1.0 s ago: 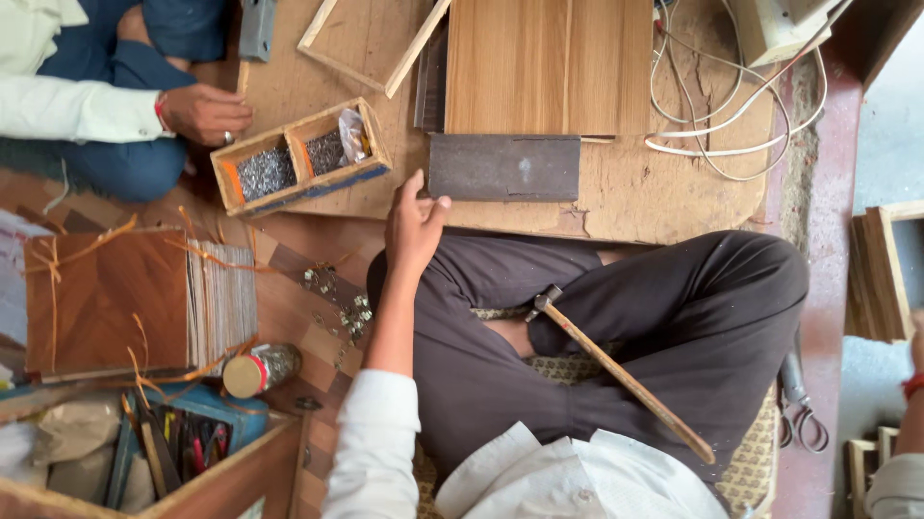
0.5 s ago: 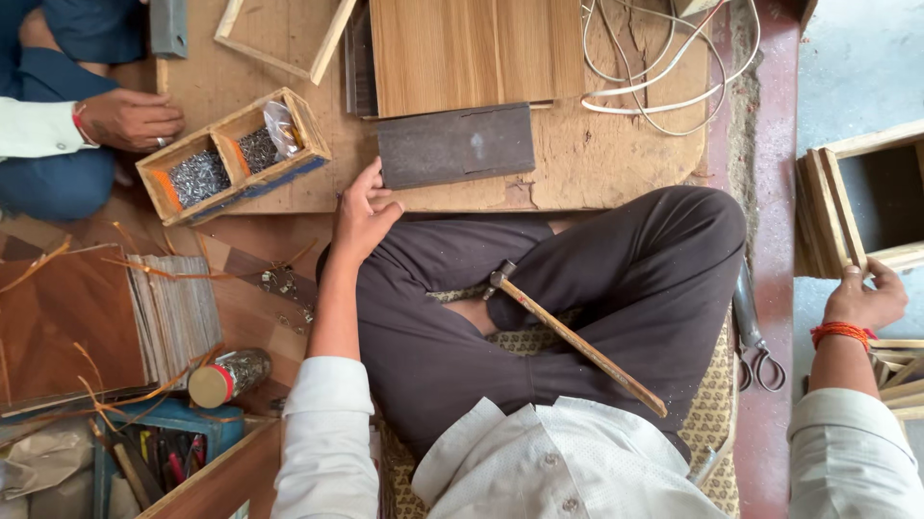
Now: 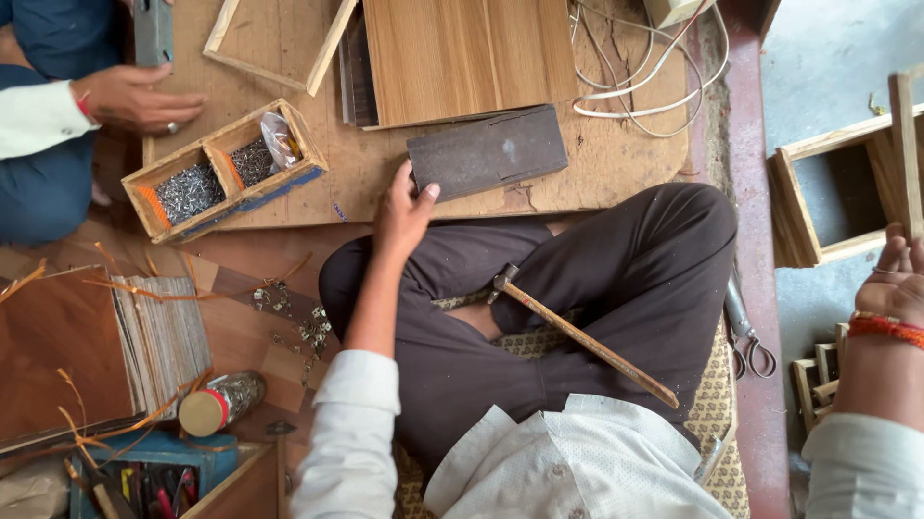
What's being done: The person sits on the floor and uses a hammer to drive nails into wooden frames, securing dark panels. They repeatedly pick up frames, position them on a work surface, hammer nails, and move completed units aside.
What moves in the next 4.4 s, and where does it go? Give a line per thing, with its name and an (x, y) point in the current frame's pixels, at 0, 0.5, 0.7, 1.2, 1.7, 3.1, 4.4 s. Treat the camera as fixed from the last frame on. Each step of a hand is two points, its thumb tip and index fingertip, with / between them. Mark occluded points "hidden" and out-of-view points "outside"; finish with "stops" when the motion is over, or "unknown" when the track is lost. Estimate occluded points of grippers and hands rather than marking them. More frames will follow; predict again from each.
light wooden rectangular frame: (907, 151) (558, 120) (483, 155) (473, 154) (473, 129) (422, 102) (486, 82)
hammer with worn wooden handle: (585, 339) (585, 339) (585, 339) (585, 339) (585, 339) (541, 181) (595, 415)
left hand: (434, 189)/(411, 164) (386, 175)/(378, 153) (333, 170)/(352, 161) (353, 109)/(365, 116) (323, 84)/(333, 82) (397, 127)/(386, 132) (501, 161)/(494, 147)
right hand: outside/(920, 209) (717, 157)/(716, 150) (605, 188)/(600, 181) (575, 89)/(577, 72) (606, 37)/(598, 44) (559, 219)/(549, 174) (644, 437)/(610, 420)

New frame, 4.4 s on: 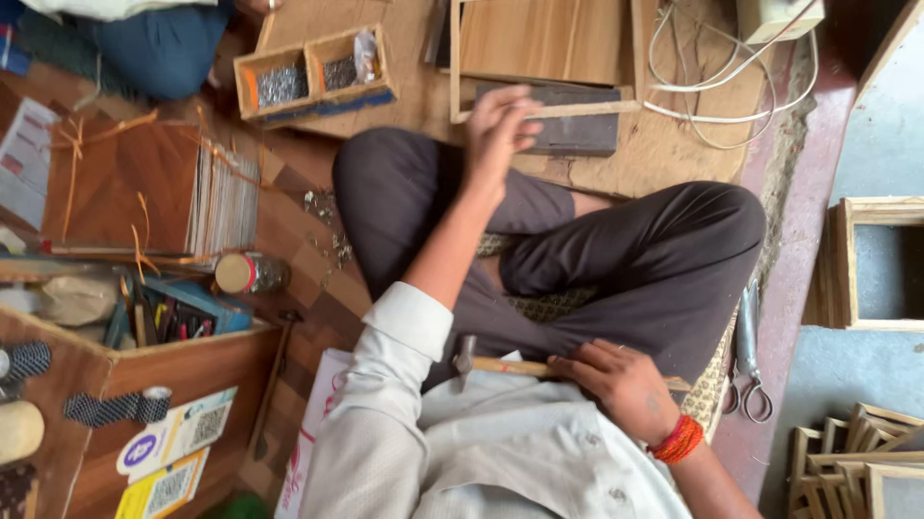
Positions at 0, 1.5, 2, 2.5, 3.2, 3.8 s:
hammer with worn wooden handle: (546, 369) (529, 340) stops
reddish-brown chevron panel: (121, 187) (177, 136) hidden hidden (554, 59) (560, 66)
hammer with smooth brown handle: (271, 382) (271, 382) (271, 382) (266, 379) (303, 79) (366, 95)
left hand: (528, 107)/(528, 96) (145, 172)/(125, 169) (320, 223)/(321, 209) (310, 339)/(280, 317) (299, 90)/(288, 70) (466, 117)/(458, 96)
right hand: (575, 385)/(549, 359) (456, 280)/(452, 245) unknown

